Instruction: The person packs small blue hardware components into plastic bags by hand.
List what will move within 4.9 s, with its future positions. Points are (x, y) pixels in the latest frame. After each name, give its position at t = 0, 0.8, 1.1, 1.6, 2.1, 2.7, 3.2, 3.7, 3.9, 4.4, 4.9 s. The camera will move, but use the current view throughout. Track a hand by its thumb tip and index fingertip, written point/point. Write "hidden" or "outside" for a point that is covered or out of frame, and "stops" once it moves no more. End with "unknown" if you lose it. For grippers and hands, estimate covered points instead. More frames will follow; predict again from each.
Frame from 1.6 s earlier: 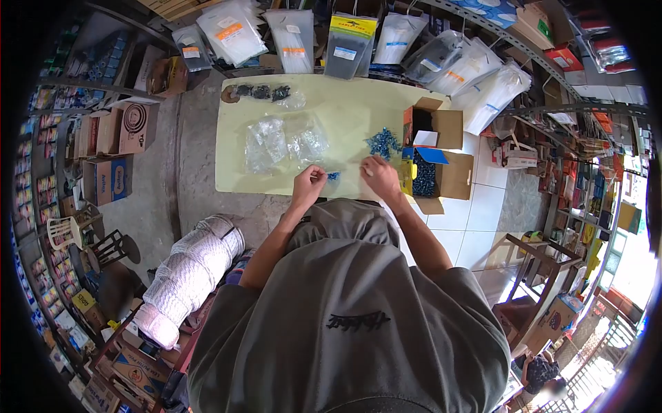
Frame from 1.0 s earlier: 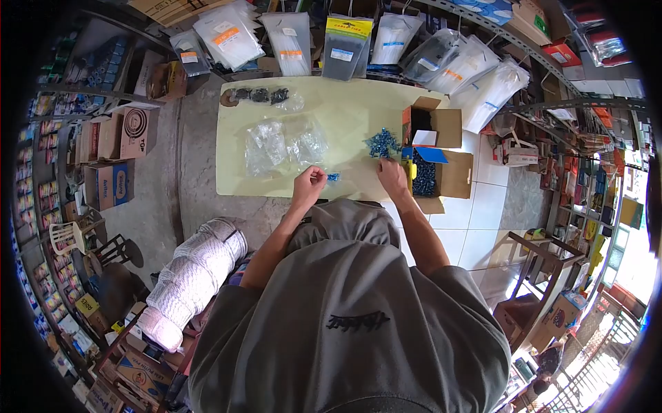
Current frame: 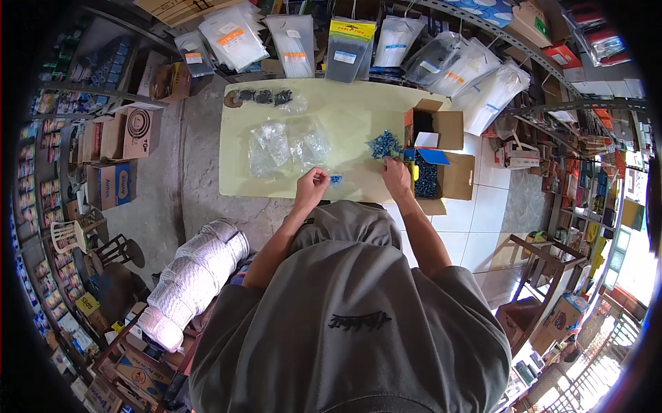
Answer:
right hand: (386, 164)/(387, 164) (341, 183)/(339, 178) (371, 164)/(371, 160) (371, 161)/(373, 160) (354, 170)/(353, 167) (367, 161)/(366, 157) (371, 159)/(370, 156) (336, 186)/(335, 181) (343, 179)/(340, 173) (369, 157)/(368, 154) (356, 158)/(356, 154)

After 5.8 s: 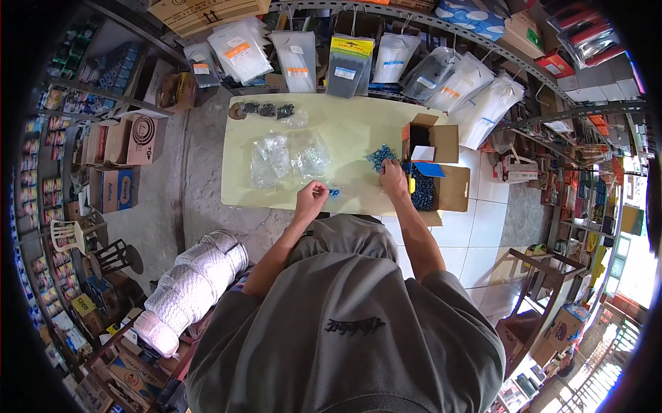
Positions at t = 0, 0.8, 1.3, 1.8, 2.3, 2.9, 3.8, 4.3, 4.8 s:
right hand: (382, 169)/(384, 164) (341, 195)/(343, 189) (385, 175)/(387, 172) (386, 172)/(388, 169) (341, 197)/(341, 192) (390, 173)/(390, 168) (337, 195)/(337, 188) (379, 168)/(379, 165) (375, 172)/(377, 167)

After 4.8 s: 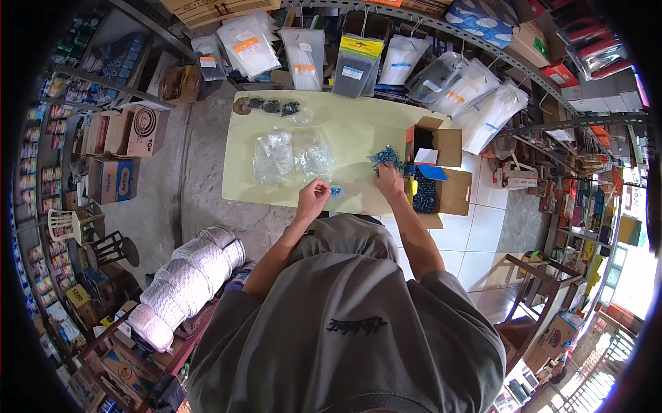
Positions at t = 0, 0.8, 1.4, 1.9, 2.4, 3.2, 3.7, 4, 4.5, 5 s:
right hand: (378, 173)/(380, 168) (373, 177)/(374, 172) (340, 194)/(340, 190) (350, 185)/(351, 179) (372, 162)/(371, 159) (346, 189)/(347, 182) (375, 168)/(375, 166) (345, 185)/(344, 179) (371, 168)/(371, 161) (372, 164)/(372, 159)

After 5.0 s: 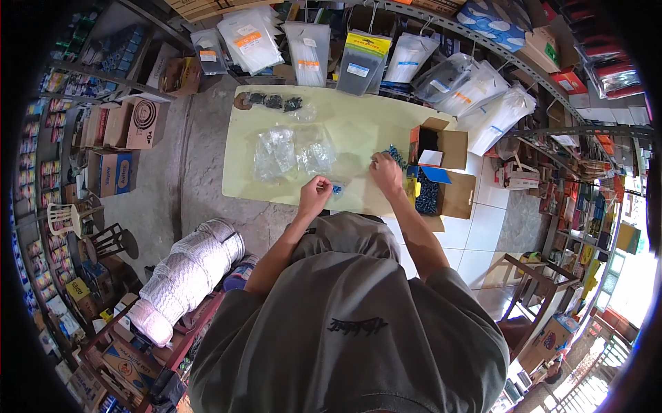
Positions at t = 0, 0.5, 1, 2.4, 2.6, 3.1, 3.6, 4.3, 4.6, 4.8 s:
right hand: (376, 165)/(376, 159) (347, 189)/(347, 182) (378, 159)/(377, 154) (369, 163)/(370, 158) (345, 188)/(345, 180) (380, 157)/(381, 149) (385, 157)/(382, 154) (342, 198)/(341, 190) (343, 194)/(346, 183) (342, 191)/(344, 182)

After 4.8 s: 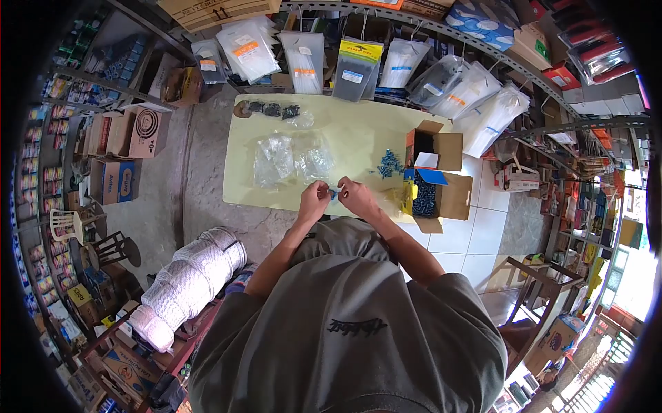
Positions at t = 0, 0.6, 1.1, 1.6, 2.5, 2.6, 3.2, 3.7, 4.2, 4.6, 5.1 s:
right hand: (339, 195)/(342, 186) (350, 194)/(351, 186) (369, 177)/(369, 172) (343, 196)/(343, 190) (368, 179)/(368, 172) (354, 189)/(354, 181) (341, 200)/(339, 193) (377, 168)/(377, 163) (362, 174)/(362, 172) (340, 202)/(339, 196) (383, 177)/(386, 172)

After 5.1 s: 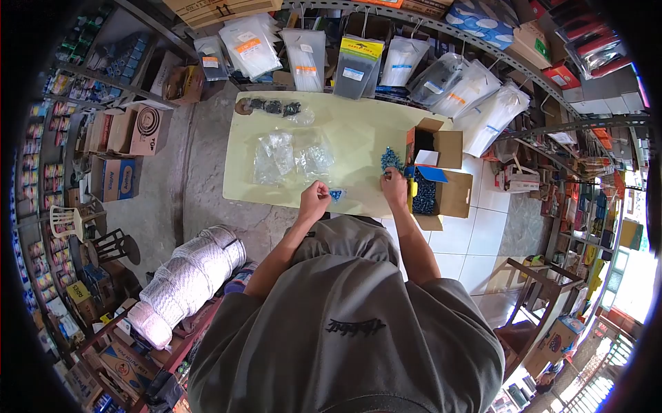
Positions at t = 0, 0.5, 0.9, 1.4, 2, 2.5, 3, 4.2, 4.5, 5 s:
right hand: (383, 175)/(386, 170) (366, 175)/(369, 170) (344, 194)/(347, 186) (385, 177)/(385, 170) (342, 198)/(341, 191) (384, 169)/(386, 164) (366, 174)/(369, 170) (379, 174)/(380, 171) (340, 195)/(339, 189) (378, 170)/(380, 165)

